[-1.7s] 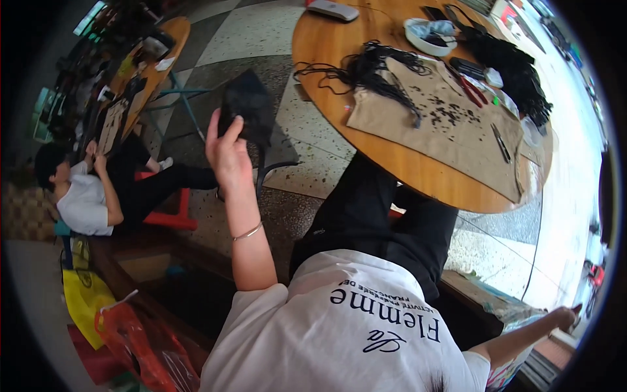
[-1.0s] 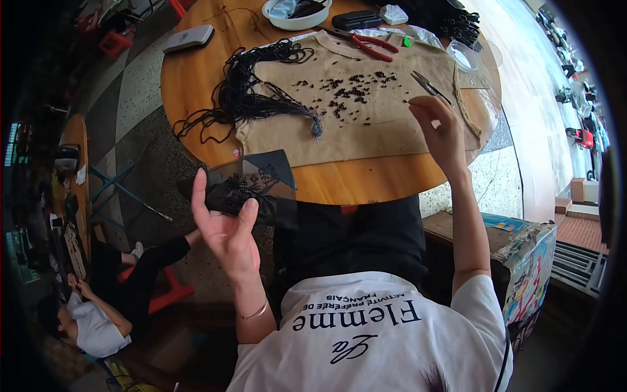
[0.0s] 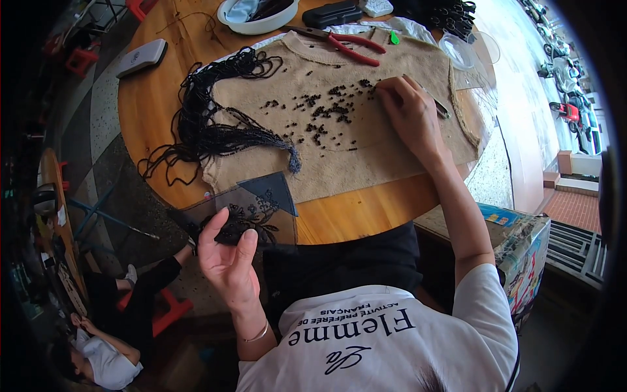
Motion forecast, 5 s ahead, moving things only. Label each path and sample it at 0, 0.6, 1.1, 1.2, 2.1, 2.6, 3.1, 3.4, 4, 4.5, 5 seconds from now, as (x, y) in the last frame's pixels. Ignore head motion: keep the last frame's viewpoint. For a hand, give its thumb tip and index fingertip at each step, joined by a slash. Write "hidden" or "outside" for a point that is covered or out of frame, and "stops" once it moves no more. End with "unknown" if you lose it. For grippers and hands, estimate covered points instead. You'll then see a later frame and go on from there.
black embroidered mesh piece with strap: (243, 214) (233, 222) (248, 275) (246, 280) (259, 308) (287, 272) (191, 316) (187, 316) (185, 315) (158, 323) (255, 293)
left hand: (251, 235)/(220, 209) (254, 230)/(207, 196) (288, 279)/(218, 241) (289, 283)/(218, 249) (303, 309)/(221, 286) (310, 322)/(243, 288) (160, 331)/(151, 295) (133, 329)/(150, 300) (173, 323)/(155, 295) (165, 332)/(131, 308) (275, 331)/(234, 296)
right hand: (384, 92)/(383, 86) (396, 97)/(387, 88) (309, 276)/(296, 276) (311, 282)/(297, 282) (359, 257)/(355, 236) (313, 223)/(284, 208) (495, 119)/(494, 113) (531, 123)/(528, 122) (536, 152)/(531, 156) (549, 143)/(544, 137) (320, 269)/(305, 259)

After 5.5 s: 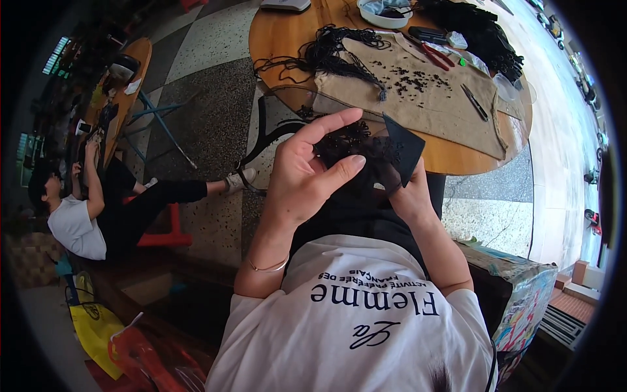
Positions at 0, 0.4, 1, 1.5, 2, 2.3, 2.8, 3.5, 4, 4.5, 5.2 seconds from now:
black embroidered mesh piece with strap: (355, 145) (356, 142) (327, 129) (218, 139) (260, 120) (312, 118) (318, 113) (321, 107) (327, 106) (326, 106) (365, 112)
left hand: (363, 160)/(358, 114) (367, 159)/(364, 115) (350, 145)/(340, 107) (215, 128)/(199, 113) (254, 121)/(234, 100) (319, 128)/(299, 99) (326, 124)/(309, 98) (341, 115)/(322, 86) (355, 123)/(332, 79) (358, 131)/(338, 85) (375, 132)/(345, 66)
right hand: (371, 160)/(362, 149) (378, 154)/(372, 132) (520, 151)/(513, 124) (590, 248)/(589, 246) (536, 163)/(538, 158) (437, 90)/(436, 85) (426, 88)/(425, 83) (413, 97)/(407, 85) (370, 130)/(365, 115) (372, 137)/(368, 121) (388, 110)/(367, 104)

